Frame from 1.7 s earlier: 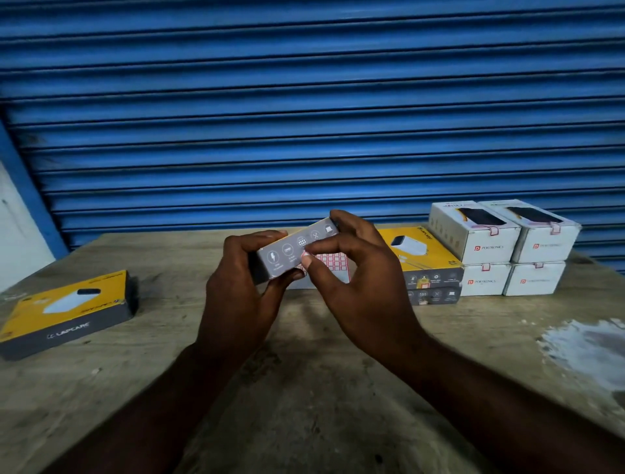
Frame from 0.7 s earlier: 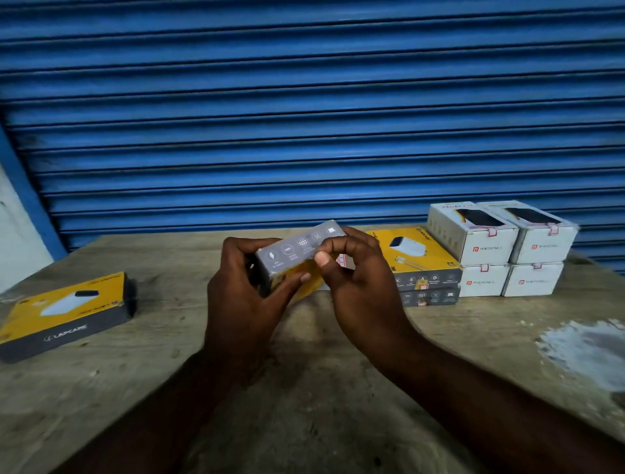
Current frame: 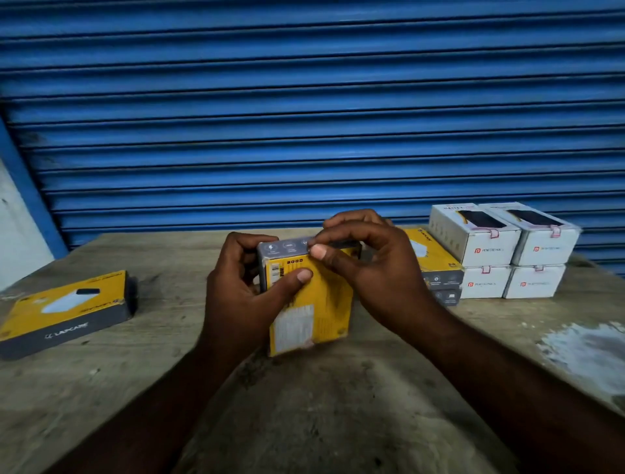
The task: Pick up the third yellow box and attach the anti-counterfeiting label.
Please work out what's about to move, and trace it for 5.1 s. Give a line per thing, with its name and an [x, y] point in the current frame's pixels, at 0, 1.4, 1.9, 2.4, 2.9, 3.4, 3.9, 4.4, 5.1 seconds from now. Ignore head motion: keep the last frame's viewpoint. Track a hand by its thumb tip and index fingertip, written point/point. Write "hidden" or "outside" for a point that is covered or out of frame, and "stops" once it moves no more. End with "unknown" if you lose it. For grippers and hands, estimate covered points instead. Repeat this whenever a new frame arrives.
yellow and grey Lapcare box: [309, 295] [309, 303] [312, 305] [311, 305] [312, 305] [311, 301] [303, 296] [303, 293] [308, 274]
small red-bordered white label: hidden [314, 246] [314, 248] [311, 247] [311, 248] [314, 249] [301, 252] [302, 253] [312, 256]
small red-bordered white label: [309, 344] [315, 353] [317, 356] [317, 357] [316, 357] [309, 359] [294, 354] [298, 350] hidden
left hand: [307, 272]/[272, 241] [303, 269]/[275, 250] [304, 270]/[277, 249] [301, 269]/[276, 250] [303, 268]/[276, 248] [307, 270]/[276, 244] [301, 260]/[273, 229] [274, 255]/[276, 227] [295, 265]/[275, 230]
right hand: [310, 247]/[311, 239] [326, 239]/[309, 242] [324, 238]/[308, 244] [322, 243]/[310, 243] [317, 250]/[310, 237] [316, 261]/[316, 220] [309, 266]/[314, 238] [304, 261]/[317, 236] [309, 262]/[320, 238]

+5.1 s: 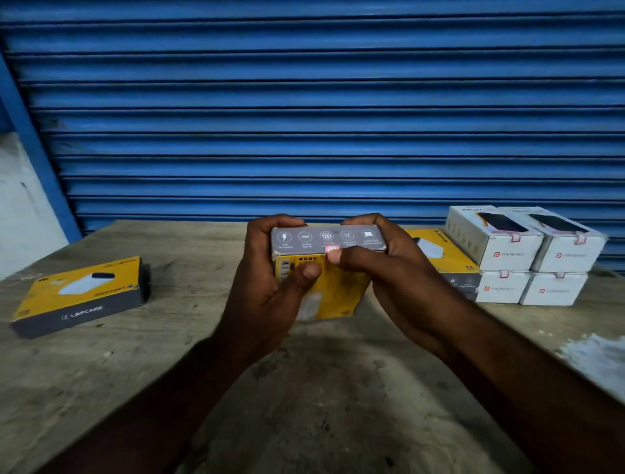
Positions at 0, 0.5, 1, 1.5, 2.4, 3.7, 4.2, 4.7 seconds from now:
yellow and grey Lapcare box: [327, 269] [330, 259] [332, 256] [317, 253] [323, 258] [325, 234] [319, 237] [323, 249]
small red-bordered white label: [332, 250] [336, 261] [334, 253] [317, 260] hidden hidden hidden hidden
small red-bordered white label: hidden hidden hidden hidden hidden [337, 254] [322, 238] [331, 248]
left hand: [315, 258]/[296, 222] [318, 260]/[303, 219] [322, 256]/[309, 215] [307, 251]/[297, 226] [292, 248]/[304, 230] [325, 267]/[302, 199] [300, 260]/[303, 224] [313, 269]/[313, 228]
right hand: [330, 257]/[340, 233] [341, 250]/[350, 244] [346, 217]/[344, 235] [320, 283]/[340, 243] [315, 266]/[341, 239] [353, 236]/[351, 240] [342, 241]/[346, 208] [327, 254]/[333, 242]

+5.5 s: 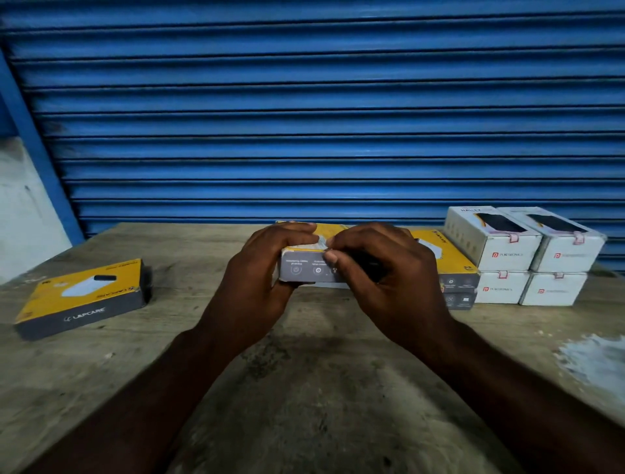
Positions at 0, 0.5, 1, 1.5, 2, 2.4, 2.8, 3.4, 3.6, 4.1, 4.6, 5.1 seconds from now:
yellow and grey Lapcare box: [320, 253] [326, 257] [326, 260] [327, 263] [328, 265] [327, 265] [324, 264] [325, 263] [324, 263] [320, 257] stops
small red-bordered white label: hidden hidden hidden [338, 249] [340, 249] [340, 248] [339, 253] [335, 237] [332, 238] [328, 247] [327, 252] [328, 255]
left hand: [311, 270]/[315, 230] [317, 272]/[316, 237] [312, 276]/[315, 243] [304, 276]/[318, 249] [305, 276]/[318, 248] [305, 276]/[317, 248] [305, 274]/[316, 248] [311, 275]/[319, 241] [309, 274]/[315, 240] [304, 270]/[310, 239] [304, 268]/[306, 241] [313, 274]/[310, 238]
right hand: [333, 251]/[335, 248] [343, 244]/[339, 247] [330, 255]/[333, 253] [335, 250]/[341, 258] [337, 248]/[340, 255] [338, 247]/[340, 252] [337, 246]/[341, 254] [338, 235]/[337, 232] [331, 252]/[328, 228] [333, 244]/[327, 238] [331, 245]/[323, 248] [331, 248]/[324, 253]

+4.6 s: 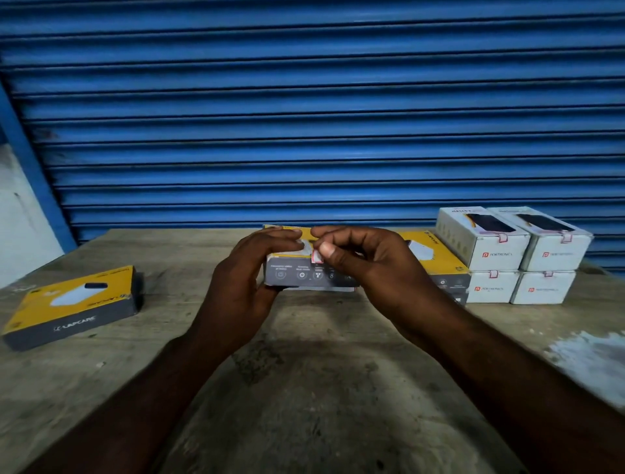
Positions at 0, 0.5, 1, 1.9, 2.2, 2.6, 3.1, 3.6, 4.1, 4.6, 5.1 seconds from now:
yellow and grey Lapcare box: [311, 259] [313, 261] [314, 262] [315, 259] [315, 254] [315, 242] [308, 238] [304, 235] [312, 226] [303, 222] [313, 220]
small red-bordered white label: hidden hidden hidden hidden hidden hidden hidden hidden [298, 185] [295, 175] [304, 173]
left hand: [295, 272]/[297, 245] [305, 278]/[301, 242] [304, 276]/[300, 244] [300, 276]/[300, 242] [297, 272]/[298, 242] [320, 281]/[309, 226] [303, 265]/[271, 217] [305, 247]/[276, 221] [301, 266]/[276, 219] [303, 255]/[264, 211] [302, 265]/[271, 214]
right hand: [321, 249]/[313, 252] [321, 252]/[314, 257] [328, 242]/[315, 247] [313, 275]/[314, 251] [314, 268]/[321, 235] [318, 262]/[339, 211] [323, 269]/[336, 221] [322, 262]/[334, 225] [312, 252]/[330, 221] [311, 266]/[330, 224] [309, 256]/[340, 224]

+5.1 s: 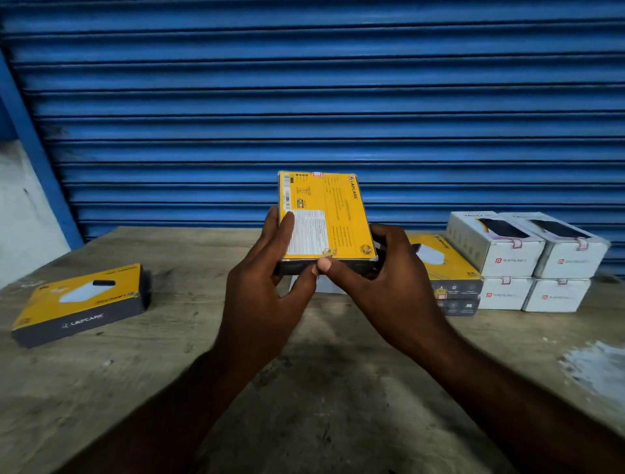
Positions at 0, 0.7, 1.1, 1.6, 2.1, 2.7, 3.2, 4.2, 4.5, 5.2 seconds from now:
yellow and grey Lapcare box: [325, 222] [328, 208] [328, 211] [324, 217] [323, 219] [335, 224] [337, 233] [364, 249] [409, 245] [436, 246]
small red-bordered white label: [317, 174] [327, 153] [324, 156] [317, 163] [314, 164] [329, 171] [334, 245] hidden hidden hidden
small red-bordered white label: [326, 254] [333, 259] [328, 261] [322, 267] [328, 268] [334, 273] hidden hidden hidden hidden
left hand: [314, 267]/[283, 215] [318, 268]/[294, 215] [316, 256]/[278, 203] [302, 258]/[276, 214] [321, 261]/[278, 221] [296, 252]/[287, 225] [295, 260]/[296, 226] [351, 274]/[348, 233] [402, 261]/[402, 237] [446, 262]/[427, 236]
right hand: [321, 258]/[352, 227] [352, 236]/[359, 226] [352, 242]/[368, 225] [328, 253]/[366, 227] [347, 243]/[368, 231] [359, 246]/[375, 236] [354, 259]/[363, 225] [374, 287]/[382, 252] [434, 262]/[427, 228] [456, 269]/[438, 239]

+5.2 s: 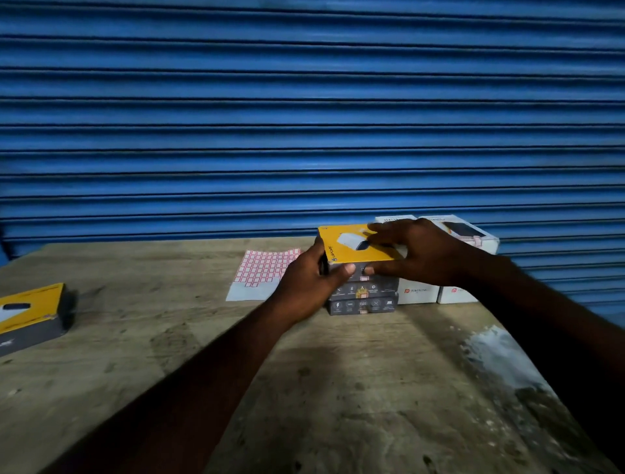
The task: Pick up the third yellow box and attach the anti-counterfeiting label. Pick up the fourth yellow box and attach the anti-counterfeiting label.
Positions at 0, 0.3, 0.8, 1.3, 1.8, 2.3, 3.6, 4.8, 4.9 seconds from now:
yellow and grey Lapcare box: [29, 316] [29, 316] [29, 316] [29, 316] [11, 320] [118, 271] [224, 283] [212, 283] [218, 286]
small red-bordered white label: hidden hidden hidden hidden hidden hidden [220, 241] [207, 210] [212, 218]
left hand: [358, 264]/[348, 241] [357, 264]/[344, 238] [290, 269]/[283, 246] outside outside [80, 312]/[24, 262] [206, 261]/[185, 232] [186, 248]/[169, 230] [195, 249]/[178, 231]
right hand: [366, 270]/[359, 243] [362, 269]/[364, 250] [320, 266]/[321, 225] [52, 350]/[72, 304] [26, 348]/[56, 307] [126, 289]/[143, 262] [216, 251]/[221, 232] [216, 204]/[210, 206] [213, 213]/[210, 216]

